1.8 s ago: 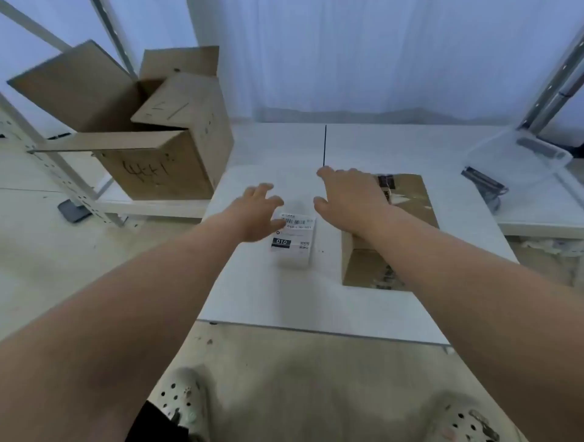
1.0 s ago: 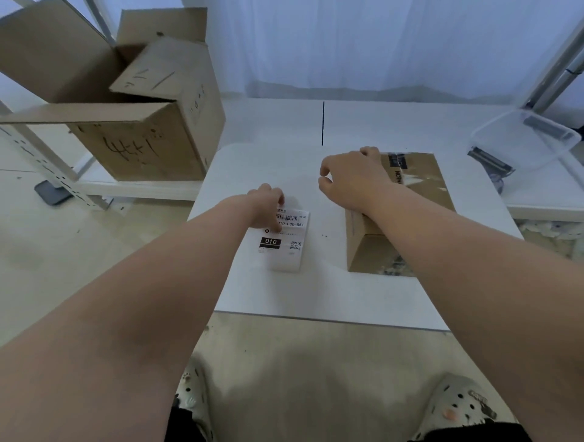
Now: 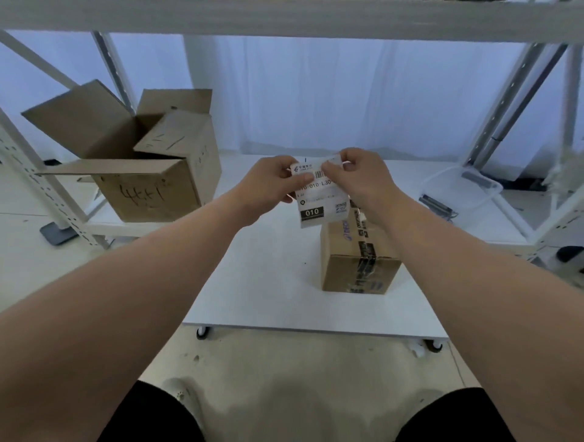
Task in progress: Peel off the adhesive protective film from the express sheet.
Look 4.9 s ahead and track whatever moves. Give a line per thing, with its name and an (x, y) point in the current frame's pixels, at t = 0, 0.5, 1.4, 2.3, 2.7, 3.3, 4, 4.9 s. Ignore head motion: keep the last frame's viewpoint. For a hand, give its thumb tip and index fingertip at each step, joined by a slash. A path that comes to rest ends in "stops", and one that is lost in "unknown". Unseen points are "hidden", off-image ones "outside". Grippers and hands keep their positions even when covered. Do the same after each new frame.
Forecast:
white printed express label: (320, 192) (335, 200) (339, 203) (287, 210) (286, 213) (287, 209) (292, 205) (295, 174)
left hand: (312, 177)/(308, 178) (308, 179)/(306, 181) (318, 190)/(316, 199) (307, 180)/(309, 184) (303, 183)/(308, 187) (307, 184)/(307, 189) (306, 188)/(308, 193) (306, 189)/(304, 195)
right hand: (322, 164)/(325, 169) (341, 162)/(344, 173) (342, 171)/(341, 177) (311, 180)/(307, 182) (309, 184)/(306, 185) (311, 186)/(307, 184) (310, 182)/(310, 189) (308, 180)/(306, 182)

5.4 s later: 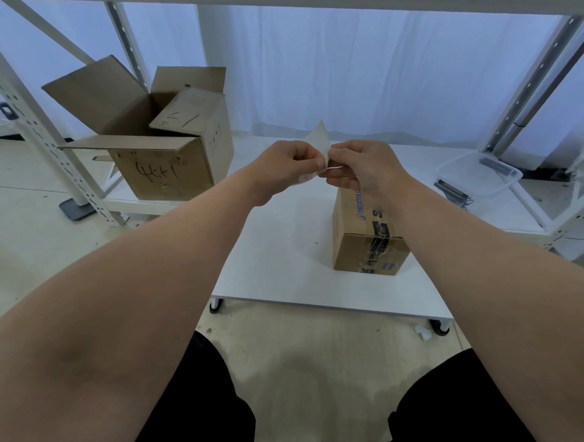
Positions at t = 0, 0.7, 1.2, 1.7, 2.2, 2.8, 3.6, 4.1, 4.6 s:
white printed express label: (318, 148) (319, 147) (318, 147) (303, 173) (308, 173) (308, 176) (311, 173) (313, 177) (309, 177)
left hand: (325, 165)/(324, 167) (322, 161)/(324, 167) (322, 163)/(321, 168) (317, 152)/(319, 158) (324, 136)/(319, 149) (317, 164)/(315, 166) (326, 152)/(311, 155) (325, 155)/(315, 162) (320, 161)/(315, 167)
right hand: (330, 153)/(323, 155) (329, 154)/(322, 154) (329, 153)/(323, 154) (320, 152)/(318, 154) (323, 158)/(321, 159) (325, 159)/(320, 159) (320, 164)/(320, 167) (321, 167)/(319, 161) (319, 162)/(316, 162)

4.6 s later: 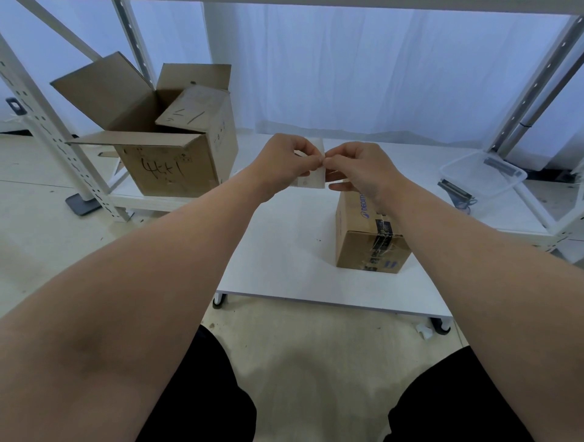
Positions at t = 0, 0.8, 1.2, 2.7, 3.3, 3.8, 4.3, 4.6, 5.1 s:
white printed express label: (313, 175) (312, 181) (309, 182) (316, 147) (309, 165) (312, 166) (322, 163) (323, 160) (327, 154)
left hand: (325, 158)/(319, 164) (324, 163)/(320, 166) (322, 157)/(318, 159) (314, 138)/(311, 142) (319, 137)/(316, 140) (312, 140)/(309, 142) (320, 150)/(321, 156) (307, 150)/(308, 152) (306, 141)/(304, 143)
right hand: (323, 160)/(321, 160) (326, 157)/(326, 162) (323, 160)/(323, 166) (331, 138)/(320, 151) (317, 150)/(319, 153) (329, 153)/(322, 154) (328, 154)/(322, 156) (333, 155)/(330, 155) (336, 151)/(327, 146)

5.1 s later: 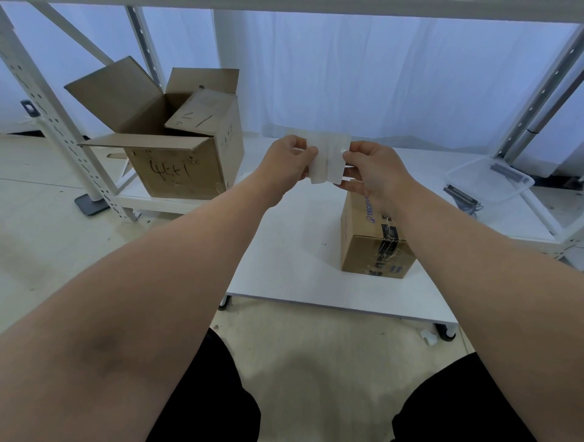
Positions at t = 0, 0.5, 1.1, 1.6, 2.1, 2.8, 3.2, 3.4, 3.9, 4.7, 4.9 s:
white printed express label: (334, 159) (331, 151) (330, 155) (315, 177) (314, 175) (335, 156) (344, 149) (340, 146) (346, 143) (363, 130) (379, 122)
translucent backing film: (317, 159) (315, 145) (307, 148) (292, 185) (291, 185) hidden hidden hidden hidden (283, 160) (283, 160)
left hand: (314, 146)/(311, 147) (329, 149)/(312, 138) (316, 153)/(308, 148) (307, 156)/(293, 142) (304, 155)/(304, 157) (305, 139)/(311, 158) (306, 132)/(294, 143) (313, 134)/(286, 134) (302, 133)/(292, 153) (282, 146)/(258, 147) (283, 155)/(263, 144)
right hand: (344, 156)/(335, 151) (340, 152)/(332, 150) (344, 153)/(339, 149) (349, 158)/(354, 149) (344, 163)/(337, 155) (367, 144)/(365, 143) (377, 143)/(376, 139) (372, 142)/(368, 139) (378, 137)/(379, 136) (389, 138)/(400, 134) (384, 137)/(392, 137)

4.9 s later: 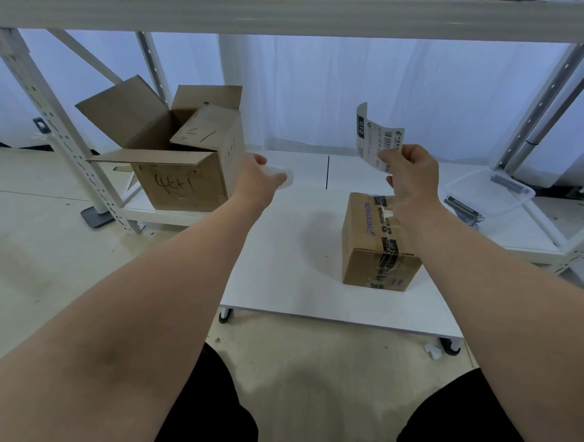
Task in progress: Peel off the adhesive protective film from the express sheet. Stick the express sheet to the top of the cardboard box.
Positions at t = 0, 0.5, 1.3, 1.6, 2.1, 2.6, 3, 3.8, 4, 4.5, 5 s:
white printed express label: (377, 139) (367, 175) (374, 169) (402, 173) (426, 171) (419, 171) (441, 165) (418, 159) (408, 160) (385, 176) (369, 182)
small taped cardboard box: (379, 242) (379, 242) (379, 242) (384, 240) (376, 234) (373, 233) (374, 234) (361, 235) (357, 236) (349, 246) (345, 246)
translucent backing film: (283, 178) (288, 227) (293, 236) stops
left hand: (284, 171)/(265, 160) (291, 218)/(300, 191) (320, 210)/(308, 201) (383, 227)/(371, 231) (413, 240)/(356, 218) (389, 221)/(361, 226) (351, 212)/(348, 230) (362, 207)/(352, 180) (351, 214)/(338, 185) (346, 226)/(325, 200) (341, 186)/(323, 150)
right hand: (382, 153)/(390, 154) (371, 183)/(381, 178) (382, 173)/(385, 171) (415, 172)/(420, 172) (431, 181)/(434, 172) (427, 183)/(430, 171) (403, 207)/(419, 170) (383, 201)/(400, 165) (376, 199)/(388, 167) (367, 216)/(372, 181) (375, 177)/(387, 175)

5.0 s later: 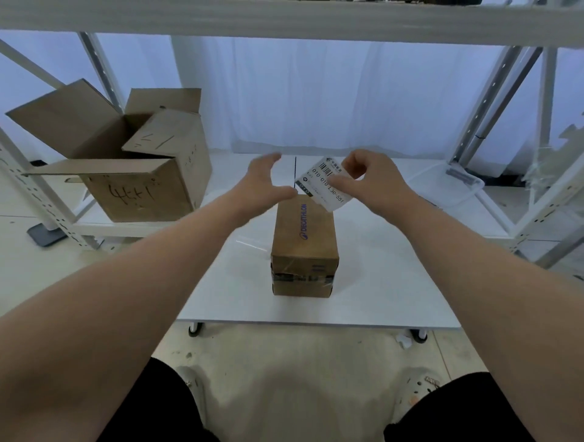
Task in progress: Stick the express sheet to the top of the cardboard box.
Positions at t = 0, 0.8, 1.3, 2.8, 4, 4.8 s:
white printed express label: (325, 183) (312, 203) (300, 172) (312, 211) (313, 215) (315, 201)
left hand: (298, 188)/(279, 153) (293, 200)/(285, 200) (280, 172)/(270, 170) (290, 199)/(292, 217) (301, 216)/(300, 203) (289, 195)/(293, 190)
right hand: (330, 178)/(342, 176) (312, 212)/(318, 190) (310, 180)/(312, 173) (319, 210)/(323, 208) (323, 210)/(331, 202) (324, 198)/(330, 194)

